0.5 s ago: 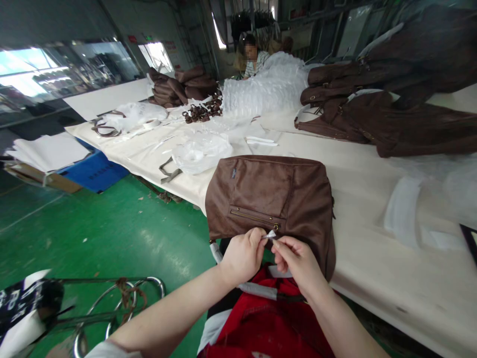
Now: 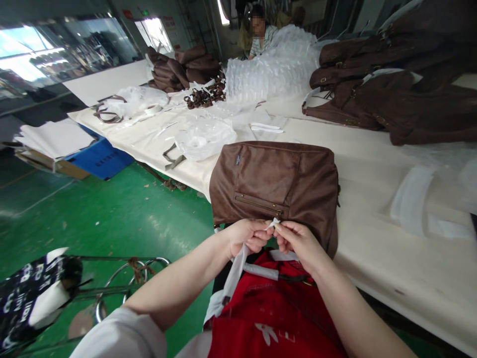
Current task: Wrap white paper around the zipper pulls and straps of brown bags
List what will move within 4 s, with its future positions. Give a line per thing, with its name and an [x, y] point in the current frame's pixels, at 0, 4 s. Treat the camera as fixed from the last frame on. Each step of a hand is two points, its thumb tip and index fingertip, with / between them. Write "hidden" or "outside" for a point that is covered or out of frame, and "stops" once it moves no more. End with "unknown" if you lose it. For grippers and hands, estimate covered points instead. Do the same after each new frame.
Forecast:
brown leather bag: [426, 112] [456, 111]
left hand: [273, 226]/[268, 233] [261, 176]/[262, 174]
right hand: [274, 225]/[274, 236] [419, 109]/[424, 113]

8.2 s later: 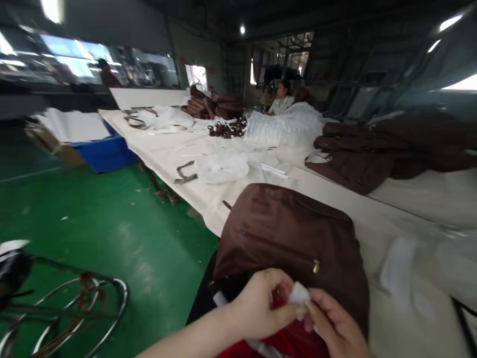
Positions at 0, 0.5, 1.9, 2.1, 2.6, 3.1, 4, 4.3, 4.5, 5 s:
brown leather bag: [291, 249] [286, 238] [291, 241] stops
small white paper piece: [300, 295] [287, 282] [300, 266] [301, 267] [303, 268] [303, 266] [300, 263] [302, 261] stops
left hand: [305, 315]/[298, 298] [291, 282]/[282, 293] [300, 268]/[297, 275] [299, 269]/[302, 275] [306, 265]/[310, 276] [311, 269]/[315, 279] [300, 267]/[309, 270] [298, 261]/[307, 272] [297, 262]/[306, 273] [292, 276]/[304, 264]

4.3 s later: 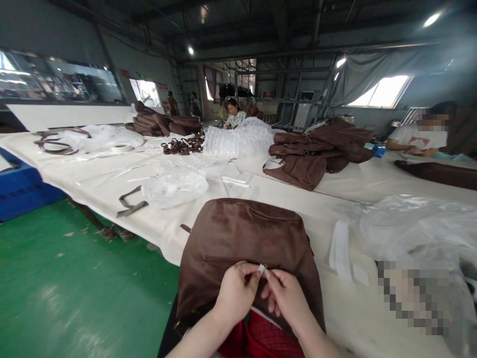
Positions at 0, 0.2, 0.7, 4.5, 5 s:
left hand: [257, 271]/[266, 280] [257, 272]/[266, 281] [255, 289]/[265, 272] [255, 280]/[256, 270] [256, 283]/[260, 271]
right hand: [264, 270]/[262, 281] [263, 269]/[262, 283] [264, 267]/[263, 285] [300, 296]/[299, 301] [266, 277]/[273, 289]

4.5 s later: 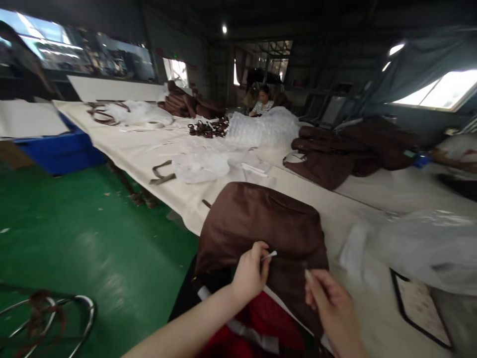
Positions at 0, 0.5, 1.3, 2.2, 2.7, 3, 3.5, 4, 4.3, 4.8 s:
small white paper piece: [271, 255] [273, 254] [275, 258] [273, 259] [276, 258] [274, 258] [286, 260] [285, 252] [284, 247] [291, 248]
left hand: [266, 258]/[268, 249] [266, 260]/[272, 251] [273, 262]/[278, 263] [271, 263]/[278, 256] [270, 269]/[281, 264] [269, 262]/[271, 265] [282, 251]/[277, 247] [282, 248]/[281, 248] [284, 250]/[284, 248] [286, 248]/[286, 246]
right hand: [308, 279]/[305, 283] [277, 257]/[281, 268] [271, 258]/[270, 269] [278, 260]/[283, 274] [282, 254]/[276, 268] [278, 258]/[273, 269] [287, 261]/[284, 265] [292, 255]/[287, 255] [288, 248]/[292, 255] [301, 261]/[319, 249]

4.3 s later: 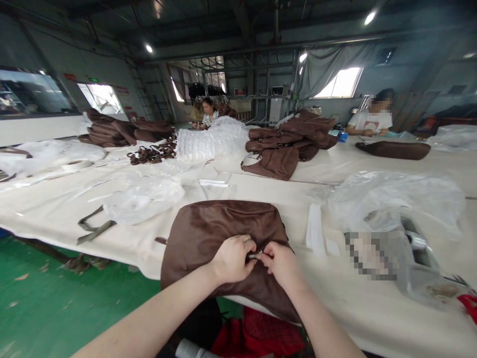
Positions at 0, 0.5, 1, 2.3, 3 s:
brown leather bag: [227, 249] [228, 251] [227, 250] [246, 254] [261, 225]
left hand: [254, 259]/[253, 257] [256, 256]/[256, 253] [246, 254]/[248, 244] [181, 311]/[186, 303] [206, 234]/[209, 235]
right hand: [259, 254]/[265, 259] [273, 262]/[285, 242] [276, 275]/[278, 257] [295, 264]/[303, 247] [364, 257]/[373, 249]

